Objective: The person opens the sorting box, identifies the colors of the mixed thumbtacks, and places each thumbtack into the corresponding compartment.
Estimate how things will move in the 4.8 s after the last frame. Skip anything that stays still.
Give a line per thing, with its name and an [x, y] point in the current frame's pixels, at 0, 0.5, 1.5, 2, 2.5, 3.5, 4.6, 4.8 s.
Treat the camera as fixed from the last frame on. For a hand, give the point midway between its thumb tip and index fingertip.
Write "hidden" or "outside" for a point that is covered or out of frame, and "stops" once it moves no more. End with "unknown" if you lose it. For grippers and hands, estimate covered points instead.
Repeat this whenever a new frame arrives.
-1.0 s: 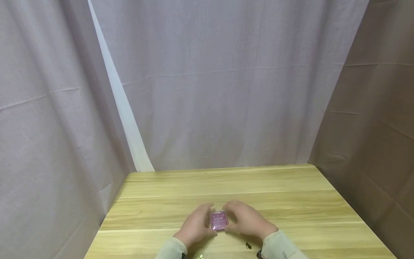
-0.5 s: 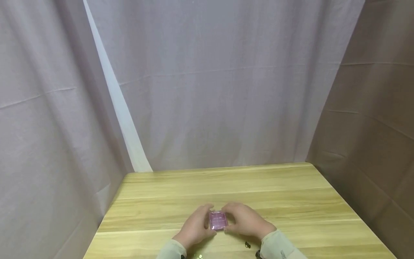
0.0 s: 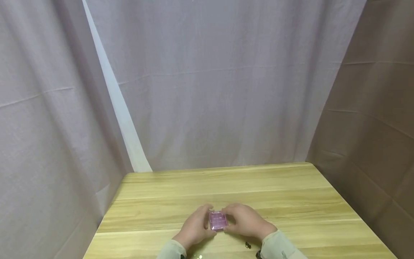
left hand: [221, 218] [220, 218] [221, 219] [220, 219] [221, 219] [206, 218] [195, 229] [197, 229]
right hand: [229, 219] [228, 217] [229, 205] [228, 204] [229, 204] [246, 217] [250, 242] [250, 241]

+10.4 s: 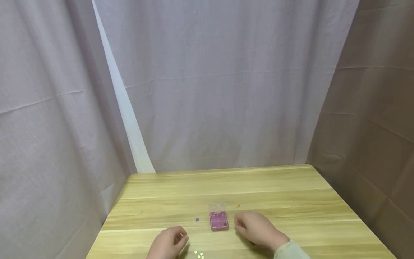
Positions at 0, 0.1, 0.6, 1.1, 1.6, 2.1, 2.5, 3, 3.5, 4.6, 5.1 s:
dark bronze thumbtack: [236, 227] [234, 225] [227, 222] [223, 221] stops
dark bronze thumbtack: [252, 245] [252, 245] [252, 245] [252, 245] [252, 245] [252, 245] [252, 245] [251, 244] [250, 242] [241, 225] [230, 218]
right hand: [243, 227] [240, 225] [234, 222] [230, 220] [231, 220] [240, 225] [251, 234] [258, 243] [258, 241] [247, 224] [236, 218]

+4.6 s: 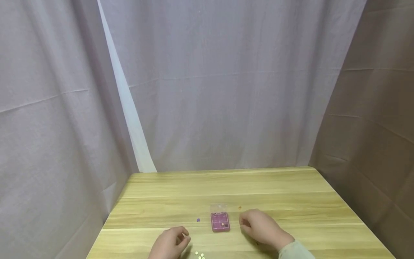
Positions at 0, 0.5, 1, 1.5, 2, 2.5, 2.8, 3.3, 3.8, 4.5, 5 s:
dark bronze thumbtack: [242, 227] [231, 219] [224, 222] [224, 223] stops
dark bronze thumbtack: hidden hidden hidden hidden [258, 244] [258, 244] [258, 244] [256, 244] [255, 242] [244, 227] [232, 221]
right hand: [248, 226] [237, 219] [229, 220] [229, 222] [237, 223] [255, 225] [262, 231] [261, 241] [261, 240] [251, 227] [238, 220]

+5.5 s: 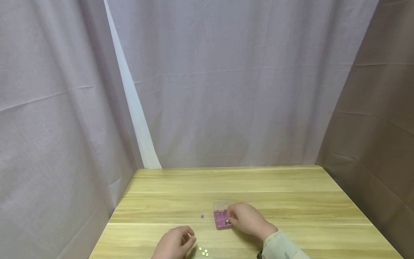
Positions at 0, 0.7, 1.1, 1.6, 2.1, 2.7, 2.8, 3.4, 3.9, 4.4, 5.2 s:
shiny gold thumbtack: [201, 249] [201, 249] [201, 249] [200, 249] [201, 249] [202, 249] [201, 249] [198, 243] [202, 231] [211, 221] [218, 220]
left hand: [203, 237] [203, 237] [204, 245] [207, 248] [209, 247] [210, 250] [210, 249] [203, 243] [209, 231] [219, 222] [226, 221]
right hand: [235, 218] [238, 218] [247, 218] [254, 217] stops

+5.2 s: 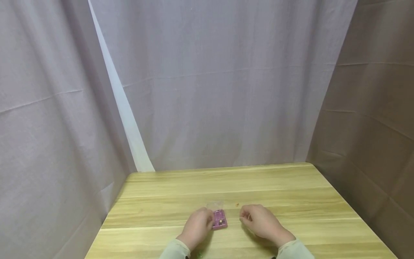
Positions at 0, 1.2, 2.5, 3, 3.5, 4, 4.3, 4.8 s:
shiny gold thumbtack: [197, 255] [197, 255] [195, 245] [192, 233] [204, 220] [211, 218] [212, 219] [212, 222]
left hand: [220, 222] [203, 243] [203, 246] [201, 235] [211, 220] [219, 217] stops

